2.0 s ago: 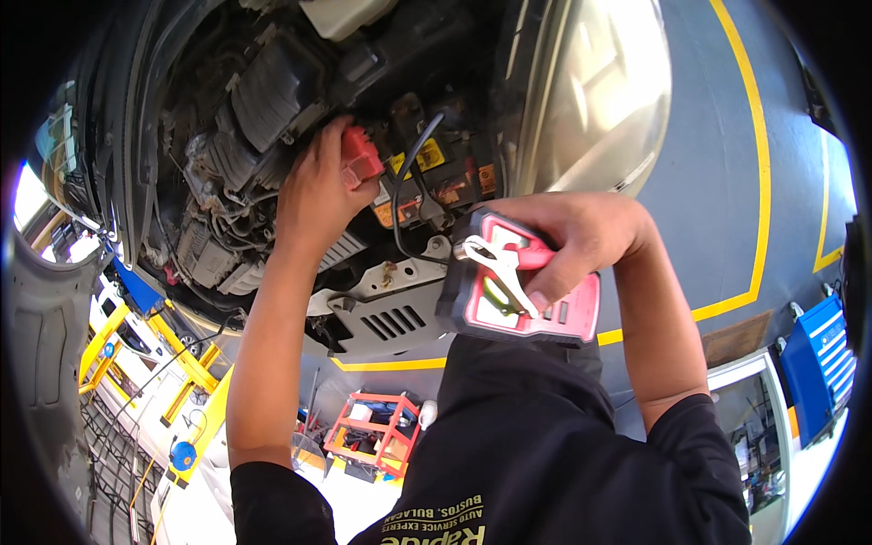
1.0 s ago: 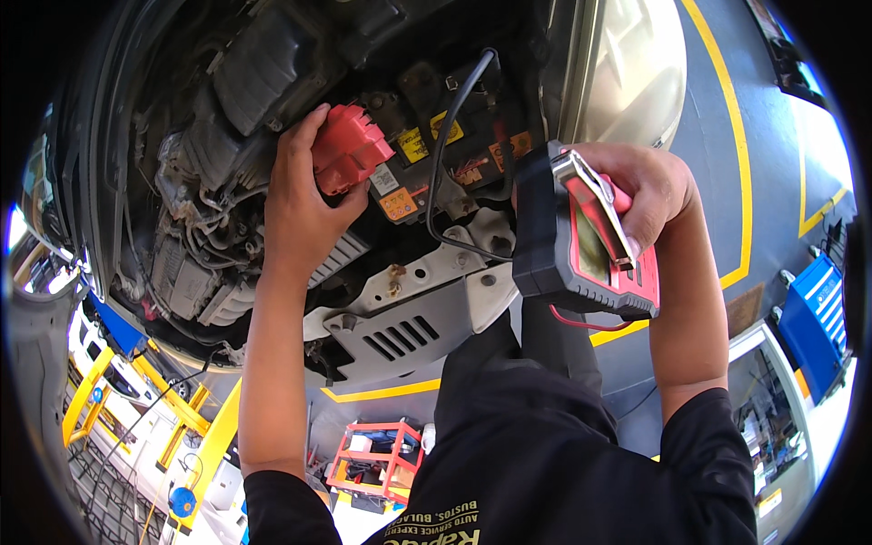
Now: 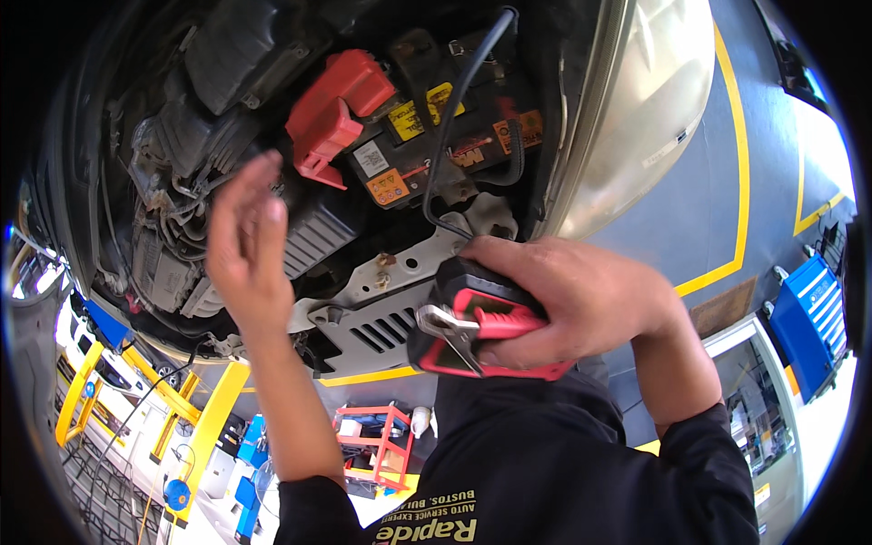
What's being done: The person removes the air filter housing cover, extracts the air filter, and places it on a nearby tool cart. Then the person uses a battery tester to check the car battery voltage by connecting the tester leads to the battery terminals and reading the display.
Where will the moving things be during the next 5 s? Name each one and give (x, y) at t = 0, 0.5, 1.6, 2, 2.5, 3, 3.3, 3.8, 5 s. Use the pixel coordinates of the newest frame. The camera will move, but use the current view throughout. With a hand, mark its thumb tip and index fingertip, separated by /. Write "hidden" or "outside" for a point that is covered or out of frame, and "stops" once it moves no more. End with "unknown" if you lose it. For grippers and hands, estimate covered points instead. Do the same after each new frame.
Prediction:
red and black battery tester: (488, 324) (384, 306) (333, 296) (330, 293) (342, 292) (353, 286) (360, 291) (350, 289) (343, 270)
red tester clamp: (480, 326) (401, 290) (363, 155) (351, 123) hidden hidden hidden (352, 144) (352, 144)
left hand: (279, 202)/(268, 162) (306, 260)/(362, 234) (245, 239)/(301, 173) (243, 236)/(293, 177) (257, 230)/(300, 183) (273, 223)/(313, 193) (281, 235)/(322, 207) (260, 264)/(299, 230) (261, 255)/(297, 214)
right hand: (498, 353)/(481, 275) (401, 313)/(414, 247) (404, 161)/(403, 112) (409, 120)/(380, 92) (409, 127)/(377, 102) (412, 132)/(389, 111) (408, 128)/(385, 108) (502, 190)/(514, 163) (539, 135)/(488, 105)

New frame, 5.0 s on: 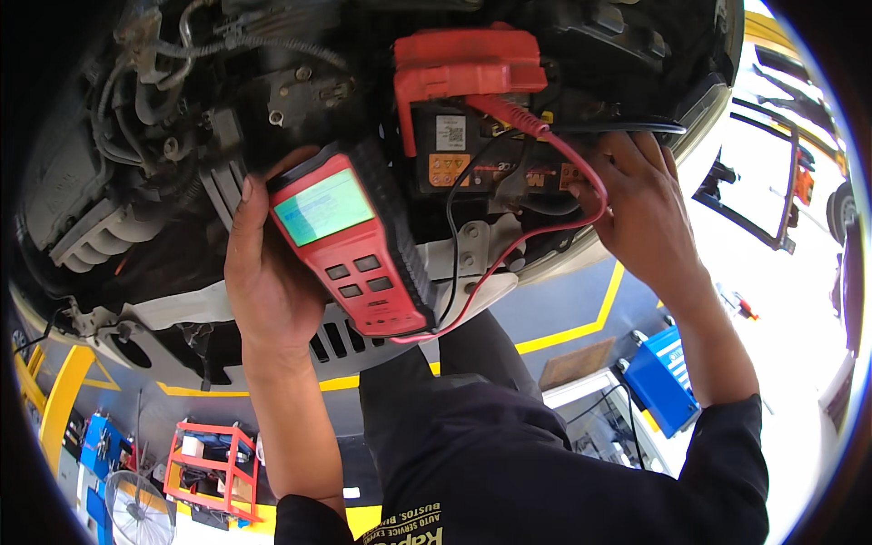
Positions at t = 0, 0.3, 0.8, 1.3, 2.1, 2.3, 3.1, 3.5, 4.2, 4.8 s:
red and black battery tester: (352, 245) (353, 240) (349, 248) (371, 259) (381, 266) (376, 266) (387, 273) (383, 268) (380, 263) (381, 261)
left hand: (240, 183)/(306, 151) (266, 208)/(313, 150) (261, 218)/(299, 165) (284, 240)/(313, 160) (319, 263)/(321, 256) (322, 262)/(322, 258) (326, 270)/(330, 266) stops
right hand: (591, 187)/(574, 149) (585, 182)/(577, 150) (603, 271)/(617, 257) (395, 311)/(409, 205) (385, 326)/(414, 215) (384, 327)/(412, 215) (387, 326)/(418, 222) (409, 288)/(409, 215) (401, 295)/(411, 209) (404, 282)/(413, 206)

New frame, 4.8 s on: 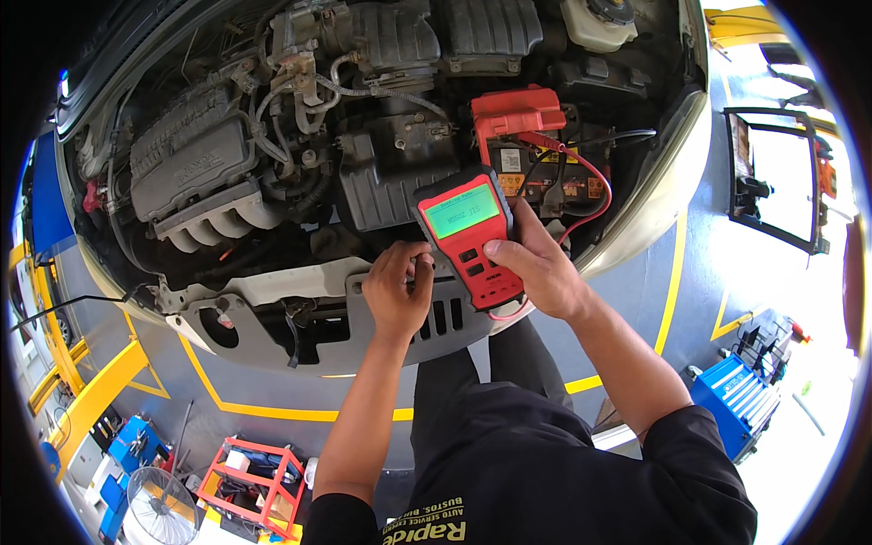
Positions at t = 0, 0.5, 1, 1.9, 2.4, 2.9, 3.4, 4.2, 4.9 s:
red and black battery tester: (469, 241) (467, 243) (468, 243) (444, 249) (438, 241) (456, 247) (469, 262) (480, 259) (471, 249)
black tester clamp: hidden hidden hidden hidden (633, 146) (646, 153) (644, 147) (654, 151) (647, 157)
left hand: (422, 258)/(425, 254) (421, 259)/(424, 255) (421, 260)/(424, 257) (429, 280)/(436, 250) (422, 267)/(435, 240) (448, 272)/(447, 238) (457, 283)/(459, 252) (467, 279)/(472, 260) (455, 267)/(465, 247)
right hand: (486, 248)/(488, 209) (482, 272)/(494, 211) (479, 273)/(491, 211) (574, 318)/(563, 284) (633, 164)/(646, 126) (638, 150)/(645, 140) (623, 143)/(642, 143) (630, 143)/(648, 147) (632, 151)/(647, 149)

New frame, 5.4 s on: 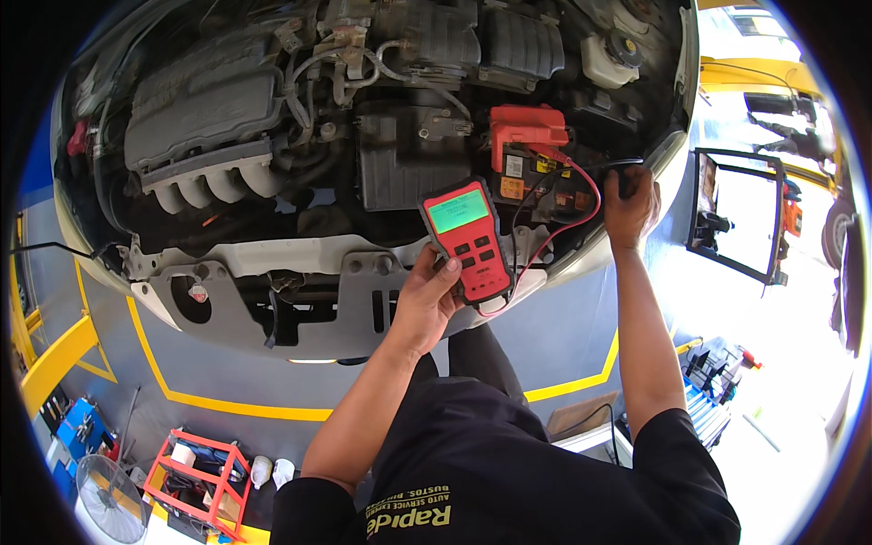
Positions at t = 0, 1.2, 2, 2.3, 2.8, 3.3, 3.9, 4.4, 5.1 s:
red and black battery tester: (466, 243) (470, 244) hidden hidden (470, 240) (469, 240) (467, 238) (470, 237) (488, 256)
black tester clamp: (625, 183) (624, 182) (623, 182) (623, 183) (623, 183) (623, 183) (625, 171) (614, 162) (532, 192)
right hand: (613, 172)/(627, 173) (611, 174)/(638, 168) (611, 174)/(634, 163) (611, 173)/(629, 165) (611, 174)/(631, 163) (611, 174)/(632, 164) (602, 155)/(624, 171) (600, 151)/(621, 158) (562, 272)/(554, 246)

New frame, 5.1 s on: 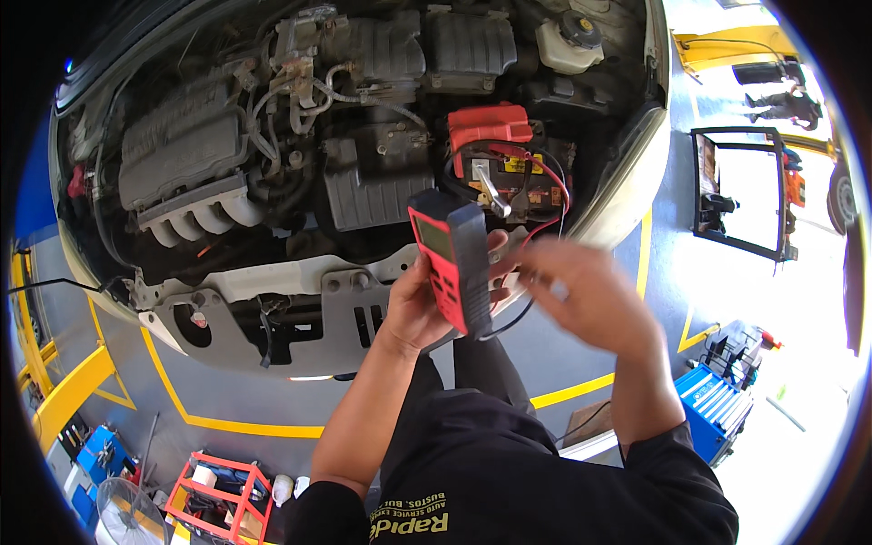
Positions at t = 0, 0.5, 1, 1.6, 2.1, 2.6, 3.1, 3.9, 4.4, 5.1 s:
red and black battery tester: (451, 264) (430, 277) (427, 280) (401, 331) (322, 405) (333, 402) (346, 397) (401, 358) (430, 352) (390, 411)
red battery terminal cover: (489, 127) (489, 127) (489, 127) (489, 127) (482, 133) (483, 132) (474, 132) (487, 133) (471, 136) (466, 134)
red tester clamp: (511, 151) (512, 135) (513, 146) (470, 341) (384, 426) (389, 425) (402, 420) (452, 389) (480, 387) (437, 447)
black tester clamp: (488, 193) hidden hidden hidden (335, 332) (352, 309) (364, 305) (420, 270) (445, 269) (379, 328)
left hand: (413, 250)/(477, 223) (397, 262)/(449, 261) (393, 269)/(446, 270) (367, 328)/(421, 327) (325, 384)/(342, 400) (336, 386)/(348, 401) (358, 377)/(368, 398) (365, 362)/(418, 354) (392, 359)/(445, 350) (353, 420)/(402, 402)
right hand: (529, 273)/(518, 247) (490, 170)/(520, 153) (527, 168)/(538, 161) (480, 357)/(477, 333) (500, 181)/(504, 130) (528, 149)/(501, 106) (497, 149)/(476, 99) (513, 143)/(507, 104) (508, 148)/(503, 131) (472, 152)/(487, 129)

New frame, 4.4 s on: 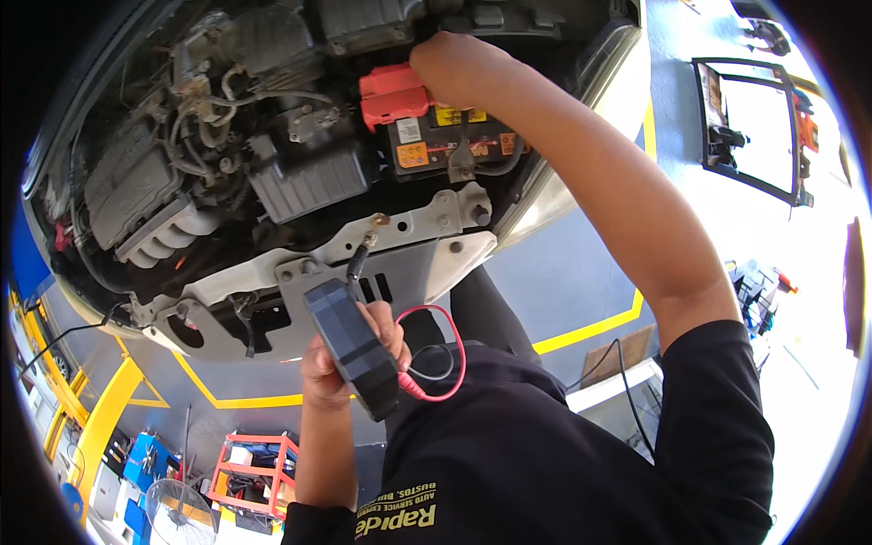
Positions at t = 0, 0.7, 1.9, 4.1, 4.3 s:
red and black battery tester: (352, 349) (325, 406) (447, 509) hidden (633, 526)
red battery terminal cover: (395, 94) (390, 93) (417, 96) stops
red tester clamp: (405, 381) (371, 438) (496, 498) (546, 479) (505, 490)
black tester clamp: (360, 259) (300, 330) hidden hidden hidden
left hand: (309, 362)/(372, 342) (291, 417)/(340, 395) (409, 526)/(443, 500) (693, 494)/(677, 498) (641, 526)/(628, 522)
right hand: (446, 96)/(439, 78) (405, 109)/(421, 80) (500, 516)/(475, 483) (563, 473)/(562, 470) (517, 488)/(516, 484)

